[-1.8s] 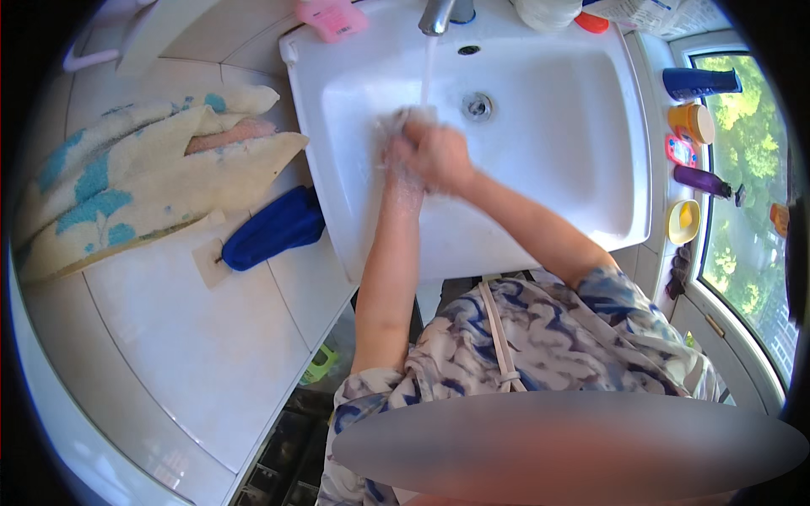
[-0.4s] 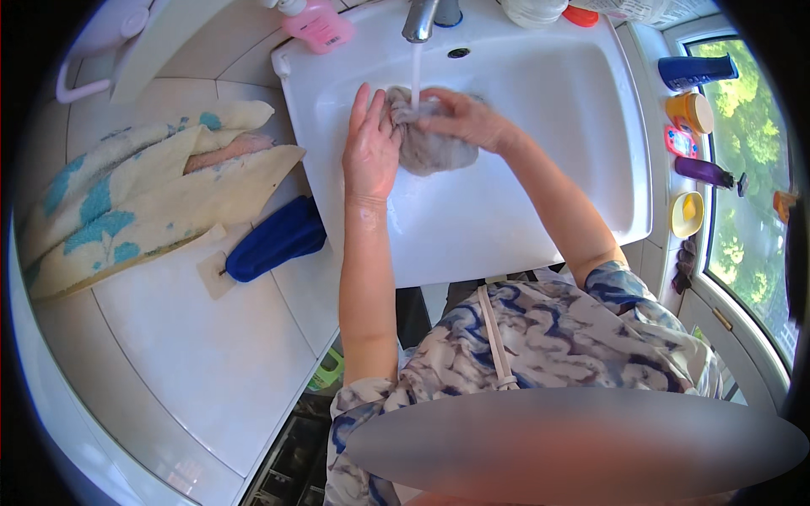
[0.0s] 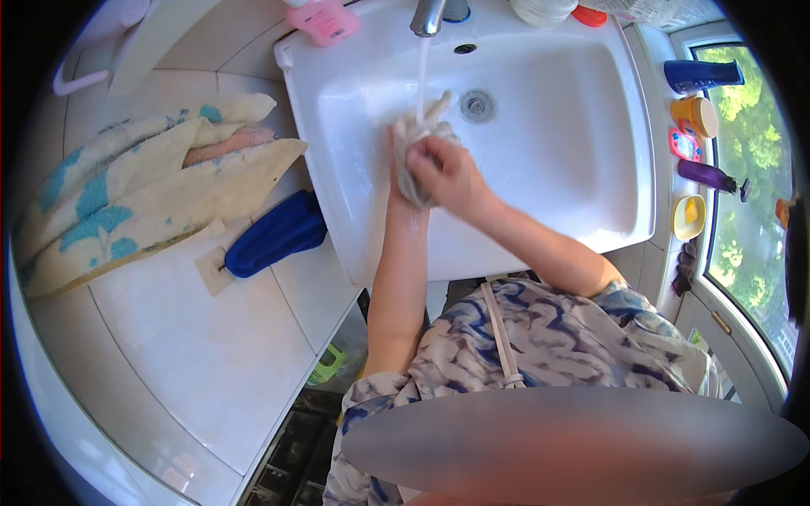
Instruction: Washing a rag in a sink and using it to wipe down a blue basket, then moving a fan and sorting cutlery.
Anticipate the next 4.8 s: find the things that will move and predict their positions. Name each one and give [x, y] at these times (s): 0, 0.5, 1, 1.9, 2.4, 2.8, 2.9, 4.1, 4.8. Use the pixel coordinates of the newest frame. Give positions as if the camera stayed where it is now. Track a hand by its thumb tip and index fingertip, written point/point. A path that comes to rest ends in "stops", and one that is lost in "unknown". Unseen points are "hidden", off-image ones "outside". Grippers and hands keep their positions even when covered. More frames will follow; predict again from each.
light grey rag: [418, 145] [428, 118] [444, 126] [415, 117] [443, 128] [403, 128] [404, 136] [425, 110] [421, 134]
left hand: [419, 116]/[445, 109] [385, 108]/[411, 93] [409, 120]/[426, 109] [380, 112]/[418, 94] [418, 112]/[429, 105] [386, 141]/[417, 122] [403, 127]/[430, 110] [403, 128]/[404, 93] [393, 120]/[427, 104]
right hand: [428, 139]/[427, 138] [431, 135]/[437, 119] [451, 80]/[460, 75] [417, 133]/[423, 126] [455, 85]/[457, 90] [387, 147]/[404, 153] [403, 122]/[418, 129] [498, 111]/[478, 73] [401, 179]/[413, 159]

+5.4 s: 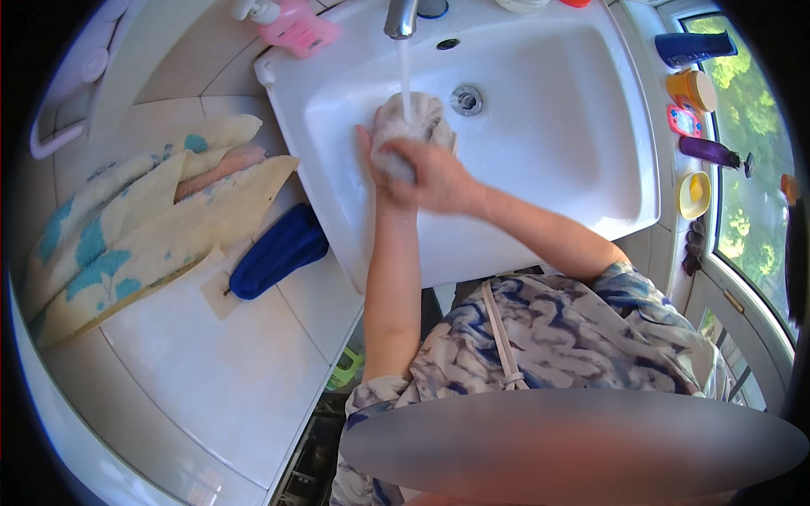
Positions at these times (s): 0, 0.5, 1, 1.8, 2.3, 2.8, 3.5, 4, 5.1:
light grey rag: [410, 129] [433, 113] [425, 141] [382, 150] [395, 144] [417, 96] [423, 106] [393, 100] [491, 105]
left hand: [359, 130]/[387, 106] [381, 119]/[407, 99] [396, 124]/[417, 112] [382, 148]/[402, 121] [357, 126]/[393, 108] [367, 127]/[390, 107] [396, 91]/[387, 76] [370, 129]/[352, 125] [383, 58]/[339, 46]
right hand: [393, 172]/[390, 142] [426, 88]/[433, 84] [407, 98]/[420, 89] [382, 182]/[387, 161] [387, 154]/[390, 148] [435, 69]/[425, 81] [466, 99]/[460, 62] [414, 110]/[410, 98] [508, 106]/[483, 79]

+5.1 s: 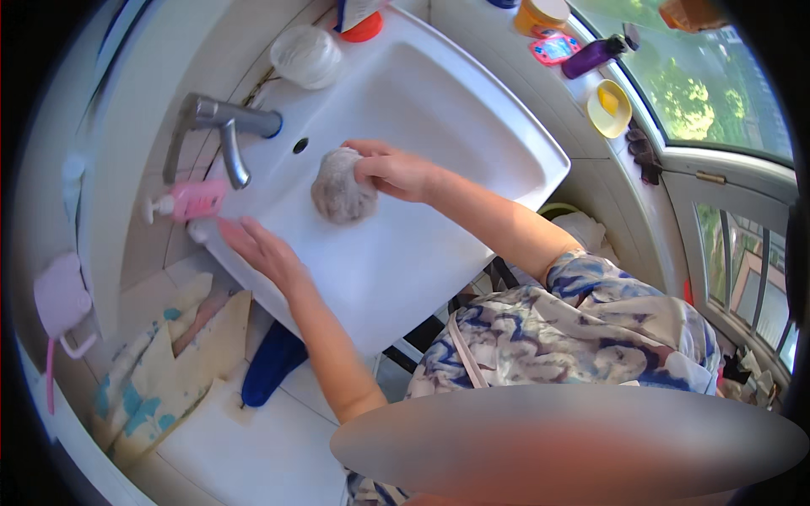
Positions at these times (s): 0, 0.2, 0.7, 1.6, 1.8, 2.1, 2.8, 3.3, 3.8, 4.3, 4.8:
light grey rag: [342, 186] [330, 208] [334, 205] [350, 205] [354, 200] [356, 208] [365, 238] [387, 210] [377, 200] [341, 229] [393, 314]
left hand: [245, 208]/[219, 211] [304, 224]/[336, 195] [303, 222]/[348, 171] [382, 191]/[370, 186] [377, 188]/[369, 186] [362, 204]/[374, 198] [376, 260]/[393, 232] [415, 196]/[411, 208] [402, 188]/[384, 186] [356, 241]/[329, 233] [339, 340]/[339, 314]
right hand: [351, 180]/[327, 167] [330, 164]/[313, 168] [349, 141]/[334, 169] [332, 187]/[338, 184] [335, 181]/[344, 179] [346, 173]/[330, 161] [313, 214]/[313, 213] [357, 190]/[358, 190] [347, 180]/[353, 182] [333, 213]/[335, 208] [399, 307]/[364, 287]

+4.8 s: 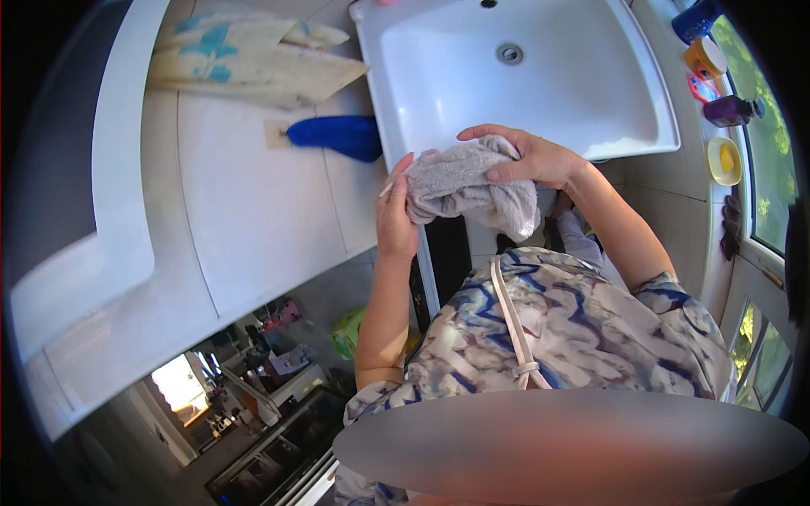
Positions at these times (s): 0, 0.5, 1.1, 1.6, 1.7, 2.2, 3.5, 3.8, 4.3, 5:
light grey rag: [468, 186] [485, 177] [470, 200] [463, 216] [462, 215] [440, 275] [280, 214] [282, 137] [222, 221] [232, 253]
left hand: [398, 173]/[415, 156] [448, 182]/[440, 169] [428, 191]/[431, 206] [510, 220]/[510, 203] [492, 233]/[498, 217] [414, 237]/[412, 217] [308, 336]/[315, 326] [278, 304]/[285, 296] [252, 261]/[252, 260] [234, 268]/[235, 264]
right hand: [489, 172]/[464, 142] [480, 149]/[466, 148] [494, 177]/[493, 158] [450, 225]/[438, 220] [456, 229]/[434, 219] [464, 298]/[435, 309] [284, 231]/[289, 221] [297, 171]/[299, 163] [231, 235]/[233, 236] [228, 185]/[232, 183]

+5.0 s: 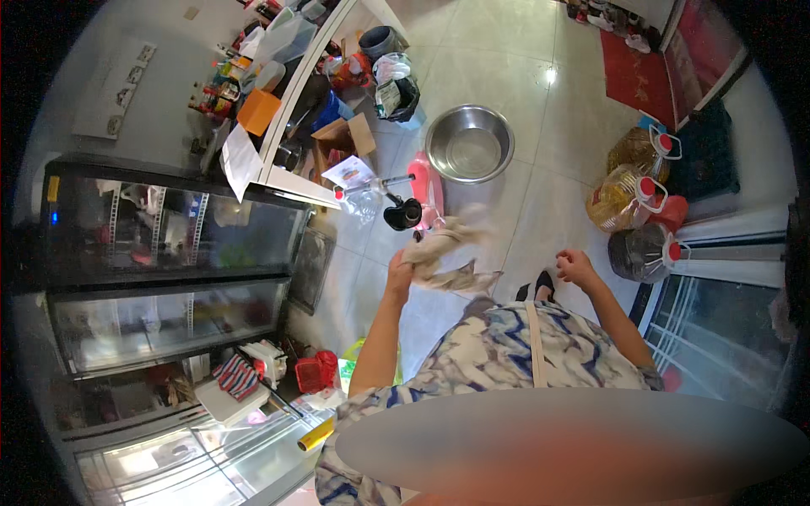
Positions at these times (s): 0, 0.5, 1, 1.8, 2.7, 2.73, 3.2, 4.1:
light grey rag: [445, 256] [449, 287] [454, 299] [474, 258] [507, 176] [508, 178] [476, 136] [405, 32]
large stainless steel basin: [470, 143] [470, 143] [470, 143] [469, 141] [469, 23] [460, 22] [400, 8] [359, 27]
left hand: [418, 257]/[425, 247] [432, 289]/[431, 292] [457, 314]/[452, 321] [474, 278]/[467, 290] [511, 190]/[502, 202] [513, 192]/[503, 203] [492, 141]/[495, 154] [420, 18]/[419, 22]
right hand: [557, 258]/[555, 257] [547, 174]/[547, 180] [534, 146]/[537, 149] [509, 153]/[514, 156] [521, 47]/[524, 48] [513, 42]/[516, 43] [448, 10]/[450, 10] [387, 15]/[388, 17]

